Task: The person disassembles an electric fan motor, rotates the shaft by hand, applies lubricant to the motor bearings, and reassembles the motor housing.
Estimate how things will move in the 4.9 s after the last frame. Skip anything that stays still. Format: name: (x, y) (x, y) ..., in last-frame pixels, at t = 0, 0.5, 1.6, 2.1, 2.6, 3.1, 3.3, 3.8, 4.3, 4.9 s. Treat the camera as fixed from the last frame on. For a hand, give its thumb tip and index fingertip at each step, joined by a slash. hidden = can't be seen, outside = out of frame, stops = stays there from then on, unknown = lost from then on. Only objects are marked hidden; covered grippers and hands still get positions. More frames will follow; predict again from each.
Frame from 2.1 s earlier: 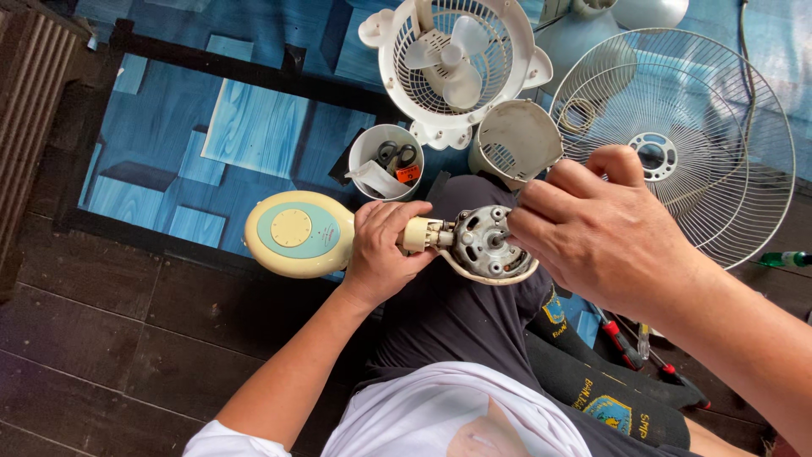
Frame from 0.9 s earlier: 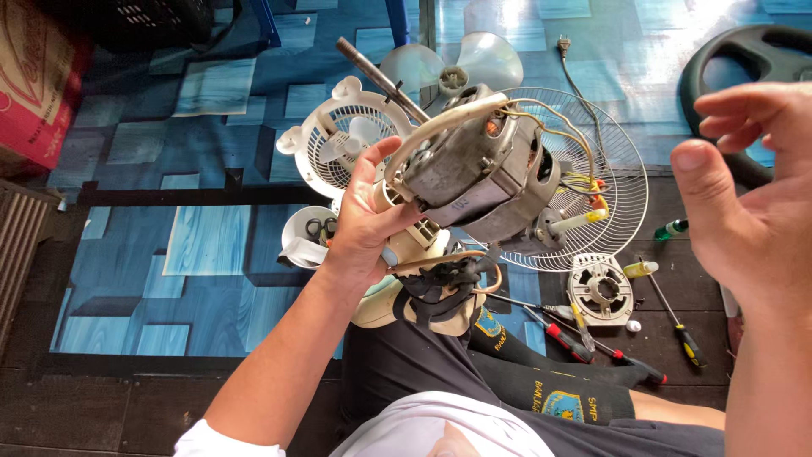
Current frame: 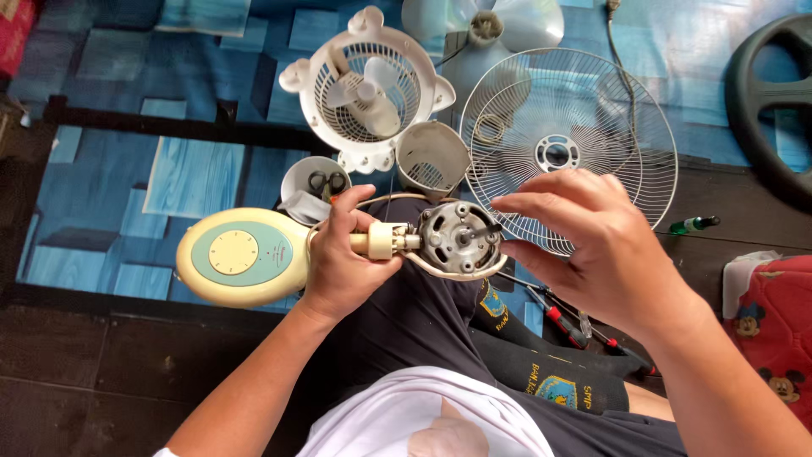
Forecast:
cream fan body with exposed motor: (349, 248) (335, 245) stops
left hand: (398, 251)/(368, 187) (385, 247)/(360, 195) (389, 251)/(365, 199) stops
right hand: (505, 248)/(498, 206) (472, 241)/(474, 230) (474, 241)/(506, 244) (473, 254)/(495, 227) (475, 248)/(505, 247) (477, 258)/(488, 219) (480, 253)/(483, 240) (472, 252)/(494, 246) (465, 264)/(499, 238) (463, 244)/(499, 243)

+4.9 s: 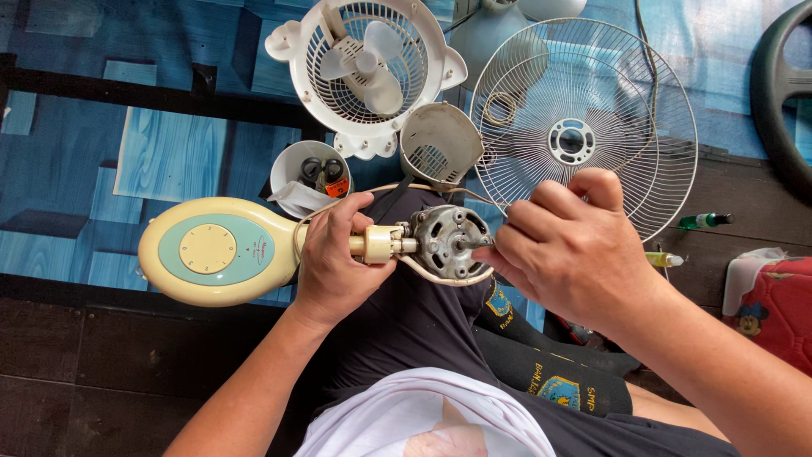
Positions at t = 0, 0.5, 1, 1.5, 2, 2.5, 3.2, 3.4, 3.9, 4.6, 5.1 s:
cream fan body with exposed motor: (334, 246) (332, 247) (334, 245) (333, 244) (366, 245) (482, 260) (488, 302) (503, 299) (576, 269) (554, 281) (552, 288)
left hand: (391, 249)/(369, 197) (391, 248)/(369, 197) (391, 247)/(369, 196) (393, 248)/(372, 195) (392, 239)/(357, 166) (492, 223)/(453, 174) (500, 259)/(491, 230) (519, 254)/(519, 229) (571, 227)/(563, 223) (548, 238)/(532, 214) (565, 270)/(550, 248)
right hand: (480, 249)/(521, 251) (484, 247)/(516, 246) (484, 249)/(505, 244) (485, 261)/(511, 239) (598, 184)/(599, 175) (632, 254)/(634, 233) (624, 270)/(614, 268) (677, 271)/(659, 263) (707, 329)/(706, 298) (549, 343)/(580, 312) (564, 347)/(557, 320)

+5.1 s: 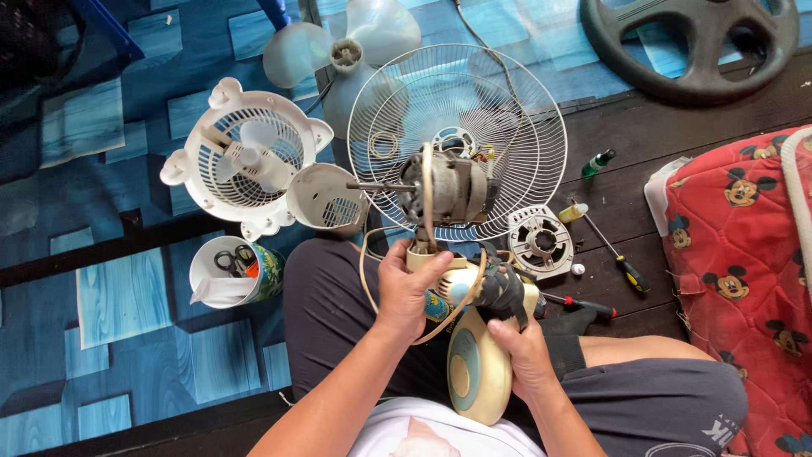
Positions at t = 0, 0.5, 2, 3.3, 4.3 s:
cream fan body with exposed motor: (457, 273) (474, 289) (441, 215) (448, 204) (445, 201)
round white wire fan grille: (454, 145) (454, 145) (517, 55) (521, 47) (521, 47)
left hand: (446, 255)/(433, 240) (501, 280)/(467, 254) (442, 187)/(415, 178) (453, 161)/(428, 164) (453, 167)/(418, 159)
right hand: (491, 322)/(489, 297) (474, 331)/(482, 313) (544, 150)/(544, 146) (518, 164)/(513, 169) (452, 225)/(470, 184)

